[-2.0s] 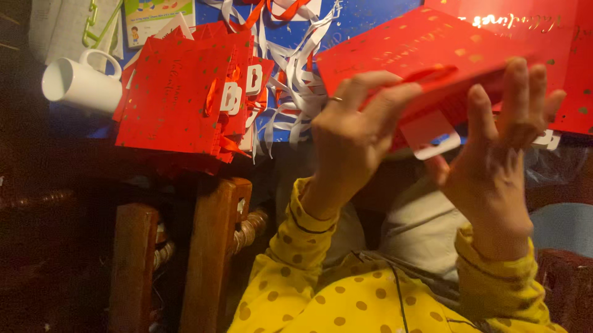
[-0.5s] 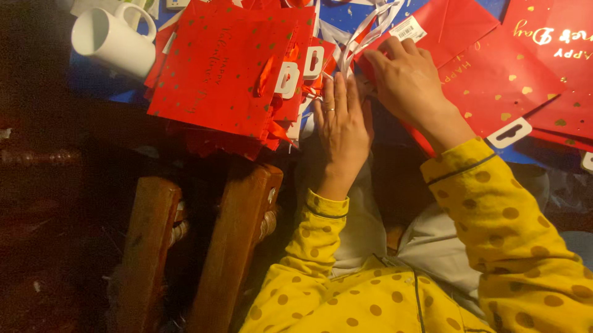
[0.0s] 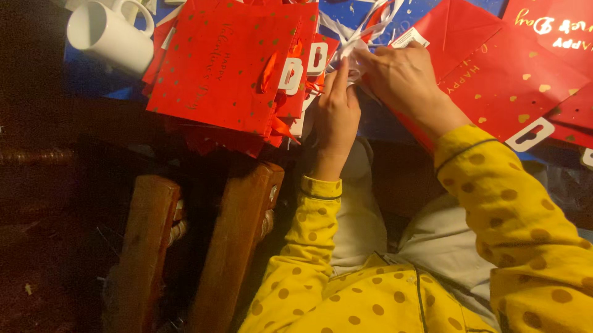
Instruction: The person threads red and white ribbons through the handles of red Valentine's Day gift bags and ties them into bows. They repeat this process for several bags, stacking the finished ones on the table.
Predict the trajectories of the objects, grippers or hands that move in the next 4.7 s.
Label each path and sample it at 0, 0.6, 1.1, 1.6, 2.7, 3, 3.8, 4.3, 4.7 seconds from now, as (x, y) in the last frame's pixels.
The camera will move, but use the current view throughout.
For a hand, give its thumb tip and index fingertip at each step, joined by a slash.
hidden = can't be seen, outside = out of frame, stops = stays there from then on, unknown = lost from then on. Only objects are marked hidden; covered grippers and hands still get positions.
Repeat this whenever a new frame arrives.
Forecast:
red Valentine gift bag with gold hearts: (482, 74) (482, 74) (482, 74) (482, 74) (482, 74) (482, 74) (477, 81) (473, 83) (466, 86)
red satin ribbon: hidden (395, 47) (463, 100) (460, 122) (446, 177) (455, 174) (442, 160) (435, 146) (430, 136)
bunch of white ribbons: (354, 42) (359, 26) (383, 9) (447, 32) stops
left hand: (350, 83)/(346, 53) (364, 77)/(357, 53) (369, 54)/(378, 14) (451, 126)/(455, 114) (449, 168)/(461, 159) (456, 165)/(461, 159) (439, 137)/(442, 127) (448, 152)/(450, 132) (443, 141)/(443, 132)
right hand: (363, 73)/(362, 51) (416, 47)/(425, 49) (519, 105)/(514, 117) (524, 138)/(511, 150) (459, 169)/(461, 155) (459, 169)/(460, 162) (455, 160)/(464, 161) (448, 154)/(458, 150) (446, 152)/(452, 141)

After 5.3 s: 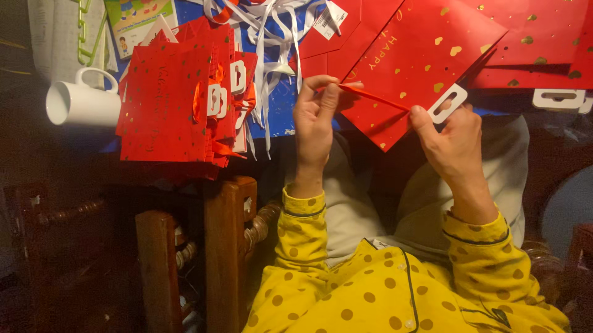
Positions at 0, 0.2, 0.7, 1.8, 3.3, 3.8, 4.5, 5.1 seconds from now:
red Valentine gift bag with gold hearts: (397, 56) (397, 56) (396, 56) (393, 54) (391, 63) (390, 64) (392, 63) (387, 44)
red satin ribbon: (371, 97) (374, 108) (367, 93) (388, 102) (412, 84) (460, 88) (519, 106) (429, 76)
left hand: (337, 87)/(341, 82) (344, 91)/(349, 82) (327, 77)/(329, 60) (411, 79)/(406, 59) (401, 66)/(405, 58) (401, 63)/(405, 64) (428, 99)/(421, 79) (384, 106)/(387, 80)
right hand: (414, 110)/(419, 115) (415, 110)/(417, 113) (416, 111)/(424, 98) (416, 115)/(439, 78) (496, 83)/(494, 90) outside/(572, 100) outside/(592, 139) (413, 102)/(415, 94)

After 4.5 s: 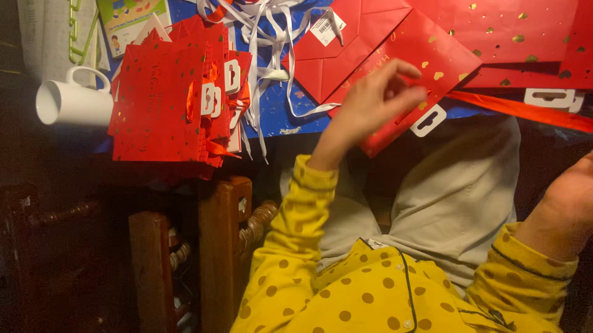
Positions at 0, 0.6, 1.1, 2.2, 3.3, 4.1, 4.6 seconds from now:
red Valentine gift bag with gold hearts: (385, 63) (381, 44) (390, 27) (177, 110) (168, 126) stops
red satin ribbon: (510, 106) (421, 76) (401, 44) (207, 113) (197, 120) stops
red satin ribbon: hidden hidden hidden hidden outside (333, 87) (428, 135)
bunch of white ribbons: (267, 51) (267, 51) (267, 51) (267, 51) (325, 17) (309, 17) (309, 17)
left hand: (421, 99)/(414, 79) (378, 106)/(380, 80) (381, 93)/(381, 61) (270, 184)/(266, 179) outside (363, 90)/(355, 69) (408, 144)/(414, 137)
right hand: outside/(580, 139) (406, 103)/(408, 94) (419, 101)/(424, 88) (261, 115)/(247, 66) (344, 66)/(343, 29) (376, 70)/(360, 77) (513, 92)/(491, 89)

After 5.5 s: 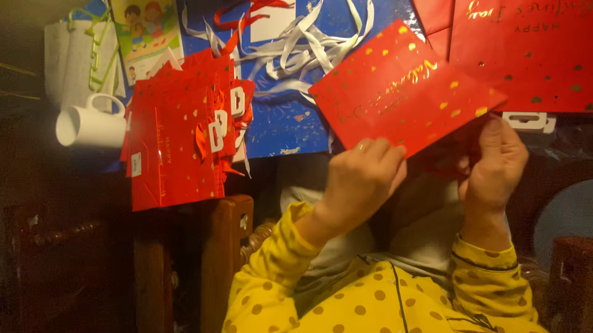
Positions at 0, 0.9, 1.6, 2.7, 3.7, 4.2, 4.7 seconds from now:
red Valentine gift bag with gold hearts: (403, 93) (393, 82) (396, 87) (383, 85) (382, 84) (379, 87) (357, 92)
red satin ribbon: hidden (412, 131) (401, 135) (388, 128) (384, 122) (353, 100) (335, 105)
left hand: (400, 158)/(396, 152) (401, 138)/(402, 128) (394, 130)/(397, 128) (369, 122)/(365, 115) (360, 120)/(353, 109) (405, 114)/(412, 103) (394, 120)/(391, 114)
right hand: (489, 125)/(471, 119) (420, 140)/(427, 138) (418, 139)/(426, 139) (408, 144)/(415, 144) (410, 144)/(428, 118) (409, 148)/(431, 113) (409, 140)/(411, 128)

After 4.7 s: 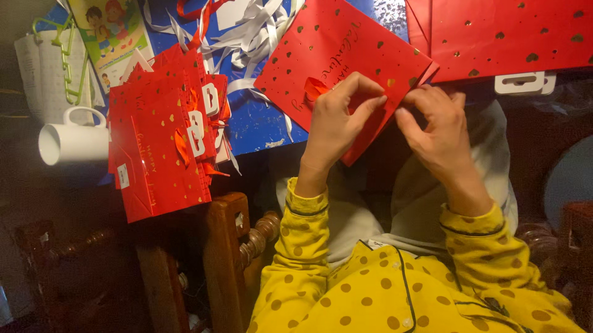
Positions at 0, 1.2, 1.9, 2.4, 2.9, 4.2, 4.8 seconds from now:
red Valentine gift bag with gold hearts: (341, 69) (363, 78) (363, 81) (356, 79) (346, 69) (379, 57) (339, 109)
red satin ribbon: (316, 89) (388, 91) (477, 84) (509, 92) (386, 84) hidden (434, 122)
left hand: (381, 97)/(378, 90) (331, 90)/(333, 56) (379, 98)/(381, 75) (412, 138)/(401, 83) (356, 115)/(357, 80) (362, 130)/(363, 129) (410, 115)/(377, 84)
right hand: (401, 115)/(401, 102) (489, 92)/(489, 96) (581, 104)/(547, 101) outside (385, 120)/(385, 114) (468, 90)/(473, 78) (444, 101)/(444, 105)

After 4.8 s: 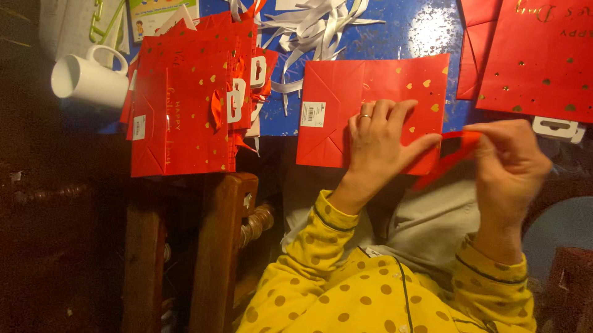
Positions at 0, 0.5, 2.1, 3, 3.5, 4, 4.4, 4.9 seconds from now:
red Valentine gift bag with gold hearts: (372, 115) (368, 114) (370, 84) (356, 82) (357, 82) (358, 80) (371, 80) (371, 82)
red satin ribbon: (459, 148) (447, 96) hidden hidden hidden hidden hidden hidden
red satin ribbon: hidden hidden outside (376, 107) (462, 169) (424, 164) (400, 125) (398, 123)
left hand: (435, 137)/(412, 101) (408, 137)/(409, 106) outside (426, 135)/(428, 122) (421, 119)/(406, 87) (412, 116)/(394, 80) (393, 122)/(389, 95) (393, 122)/(394, 104)
right hand: (474, 131)/(472, 135) (473, 109)/(467, 93) (420, 103)/(421, 94) (495, 130)/(497, 126) (568, 205)/(559, 202) (467, 153)/(465, 154) (410, 120)/(415, 119) (404, 120)/(412, 119)

